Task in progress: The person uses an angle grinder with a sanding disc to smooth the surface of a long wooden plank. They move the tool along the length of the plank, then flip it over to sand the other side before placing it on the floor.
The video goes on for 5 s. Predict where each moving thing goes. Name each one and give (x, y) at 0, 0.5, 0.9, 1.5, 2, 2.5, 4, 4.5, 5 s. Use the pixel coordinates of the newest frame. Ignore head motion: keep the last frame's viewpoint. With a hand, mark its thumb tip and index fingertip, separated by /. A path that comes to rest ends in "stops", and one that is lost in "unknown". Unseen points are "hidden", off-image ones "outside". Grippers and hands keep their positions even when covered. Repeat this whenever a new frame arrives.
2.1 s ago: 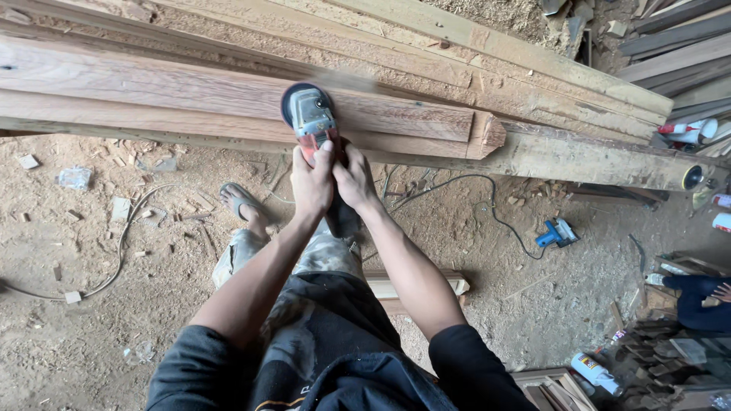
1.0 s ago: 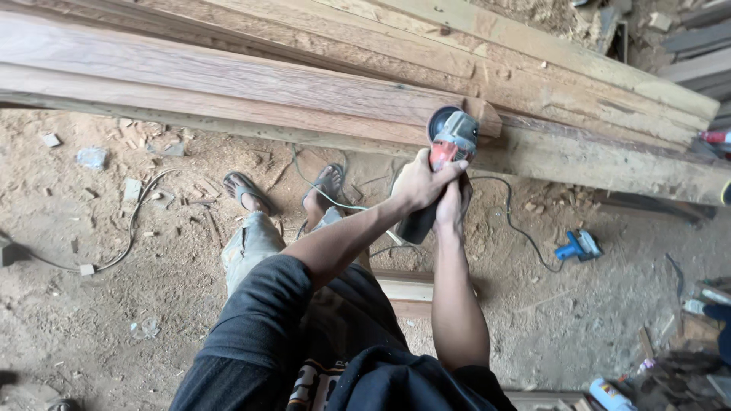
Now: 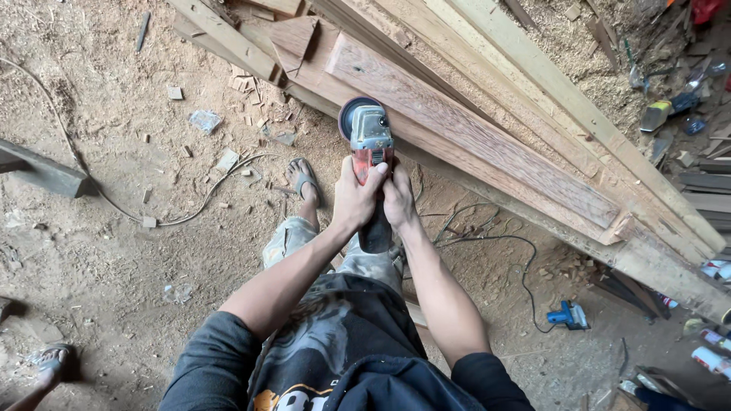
red and grey angle grinder with sanding disc: (371, 155) (366, 154) (343, 137) (414, 175) (472, 206) (379, 157) (469, 206) (436, 185) (341, 136)
left hand: (385, 170)/(366, 174) (378, 168)/(360, 172) (355, 153)/(341, 159) (427, 191)/(407, 189) (491, 224)/(461, 220) (390, 171)/(373, 172) (485, 225)/(458, 217) (451, 202)/(426, 200) (353, 146)/(340, 153)
right hand: (381, 169)/(374, 162) (375, 170)/(371, 160) (353, 149)/(347, 144) (423, 190)/(416, 184) (481, 219)/(469, 215) (390, 173)/(384, 165) (475, 223)/(465, 218) (441, 201)/(433, 198) (350, 150)/(347, 144)

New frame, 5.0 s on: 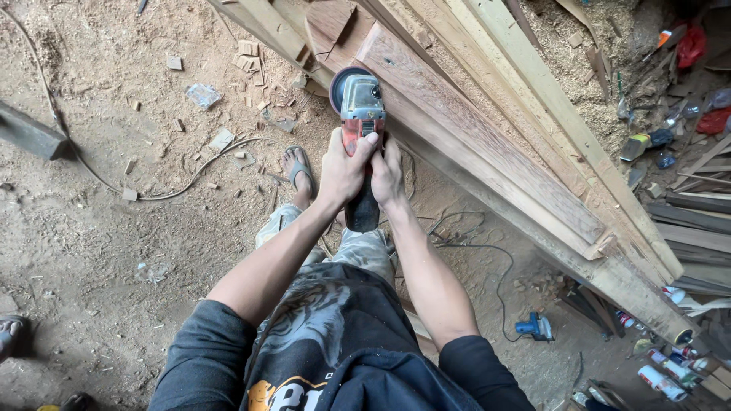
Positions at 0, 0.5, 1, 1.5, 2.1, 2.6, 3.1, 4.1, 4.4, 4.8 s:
red and grey angle grinder with sanding disc: (362, 127) (404, 157) (455, 196) (496, 224) (500, 223) (422, 171) (453, 191) (554, 260) (546, 254) (499, 222)
left hand: (377, 138)/(358, 144) (418, 172)/(396, 172) (469, 212)/(444, 206) (512, 242)/(483, 235) (519, 242)/(489, 233) (432, 185)/(411, 189) (467, 207)/(443, 207) (573, 280)/(541, 268) (562, 273)/(533, 263) (511, 239)/(486, 235)
right hand: (370, 142)/(365, 136) (413, 170)/(408, 165) (458, 211)/(451, 205) (497, 237)/(488, 231) (502, 235)/(492, 232) (429, 185)/(422, 176) (459, 206)/(450, 198) (554, 272)/(545, 268) (548, 265)/(537, 261) (504, 235)/(494, 228)

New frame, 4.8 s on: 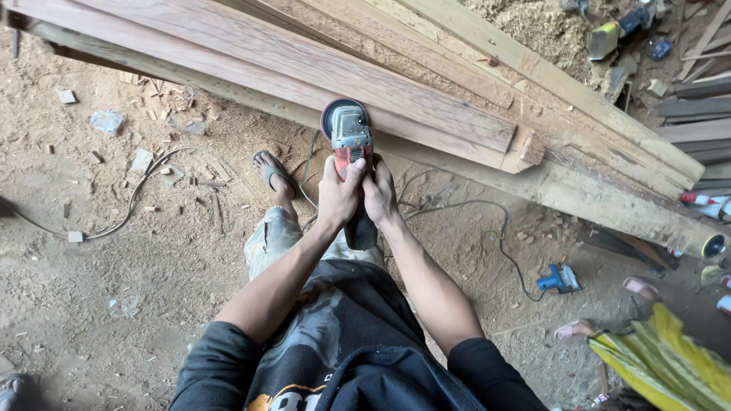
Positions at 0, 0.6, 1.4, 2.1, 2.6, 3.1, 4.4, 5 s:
red and grey angle grinder with sanding disc: (353, 153) (234, 115) (478, 92) (517, 130) (505, 146) (438, 145) (451, 195) (465, 194)
left hand: (362, 166)/(349, 173) (255, 130)/(242, 128) (507, 105)/(468, 107) (552, 142)/(506, 141) (536, 163)/(495, 157) (462, 163)/(431, 156) (463, 215)/(439, 202) (477, 211)/(451, 205)
right hand: (365, 167)/(359, 163) (245, 131)/(246, 127) (468, 111)/(456, 105) (499, 147)/(490, 138) (494, 161)/(486, 152) (437, 163)/(435, 152) (455, 207)/(450, 202) (469, 204)/(463, 203)

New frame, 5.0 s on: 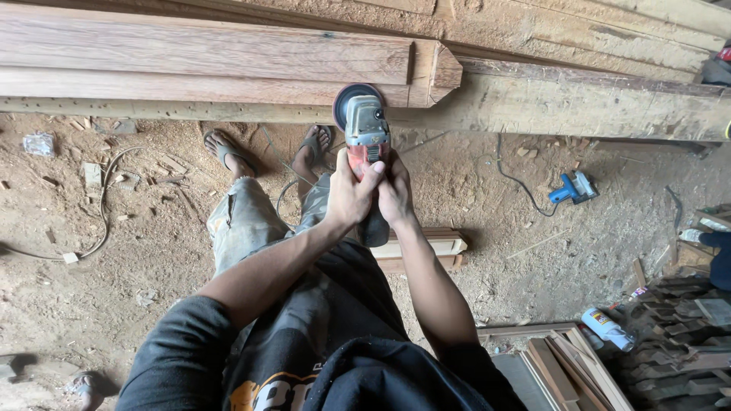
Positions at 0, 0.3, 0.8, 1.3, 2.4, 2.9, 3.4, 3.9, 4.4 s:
red and grey angle grinder with sanding disc: (368, 150) (304, 149) (144, 150) (237, 154) (339, 147) (194, 145) (150, 144) (278, 149) (353, 148)
left hand: (382, 169)/(361, 164) (318, 167)/(303, 160) (152, 165)/(156, 160) (247, 174)/(241, 169) (349, 168)/(334, 165) (203, 163)/(204, 163) (161, 161)/(166, 163) (289, 168)/(277, 169) (364, 167)/(347, 163)
right hand: (370, 163)/(369, 160) (303, 161)/(305, 160) (144, 166)/(157, 149) (237, 168)/(246, 159) (346, 160)/(347, 156) (197, 159)/(206, 154) (156, 162)/(163, 146) (283, 163)/(291, 152) (359, 163)/(358, 161)

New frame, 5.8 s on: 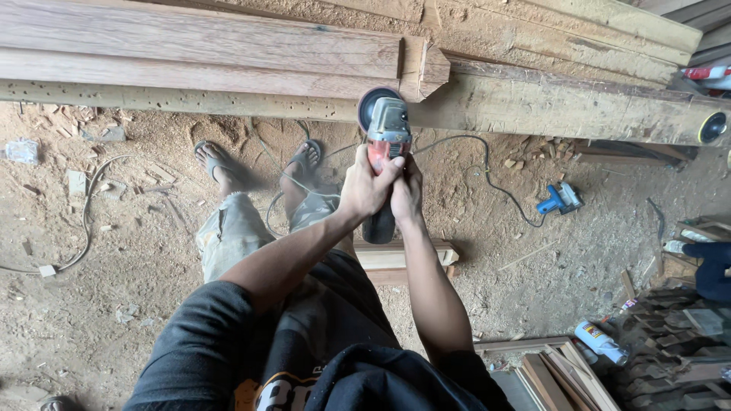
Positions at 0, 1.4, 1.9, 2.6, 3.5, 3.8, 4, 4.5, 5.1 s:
red and grey angle grinder with sanding disc: (387, 147) (229, 130) (317, 132) (337, 135) (159, 128) (249, 131) (292, 133) (358, 138) (309, 133)
left hand: (401, 166)/(378, 163) (236, 147)/(231, 153) (328, 149)/(312, 153) (349, 152)/(331, 154) (168, 144)/(174, 148) (257, 150)/(249, 154) (301, 151)/(288, 153) (369, 155)/(350, 156) (321, 149)/(306, 154)
right hand: (392, 161)/(385, 158) (242, 143)/(241, 136) (325, 148)/(325, 144) (348, 149)/(343, 147) (161, 138)/(170, 133) (257, 146)/(260, 142) (296, 149)/(299, 146) (365, 152)/(363, 151) (318, 149)/(317, 135)

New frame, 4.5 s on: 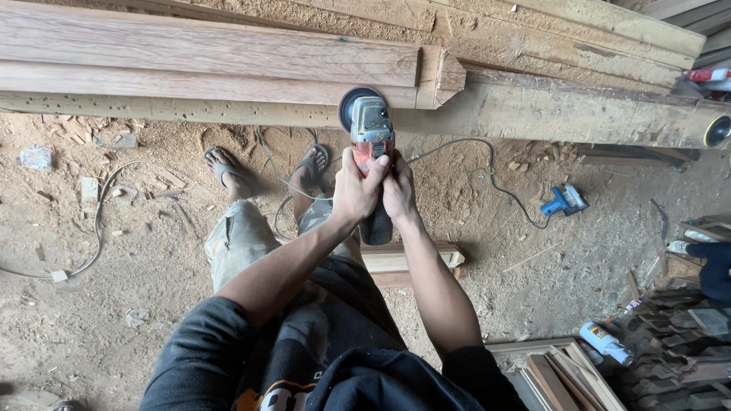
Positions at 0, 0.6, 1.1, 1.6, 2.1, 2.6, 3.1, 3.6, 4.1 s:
red and grey angle grinder with sanding disc: (372, 147) (326, 144) (398, 143) (293, 142) (222, 143) (343, 142) (393, 144) (278, 141) (222, 148)
left hand: (384, 164)/(364, 165) (339, 160)/(323, 163) (412, 162)/(387, 165) (305, 161)/(293, 163) (232, 160)/(229, 166) (354, 158)/(337, 163) (409, 161)/(384, 164) (288, 158)/(278, 165) (235, 166)/(229, 167)
right hand: (380, 161)/(377, 160) (336, 159)/(334, 146) (404, 157)/(399, 155) (298, 157)/(302, 153) (224, 156)/(224, 154) (350, 156)/(348, 156) (395, 158)/(392, 162) (282, 157)/(284, 157) (221, 165)/(228, 158)

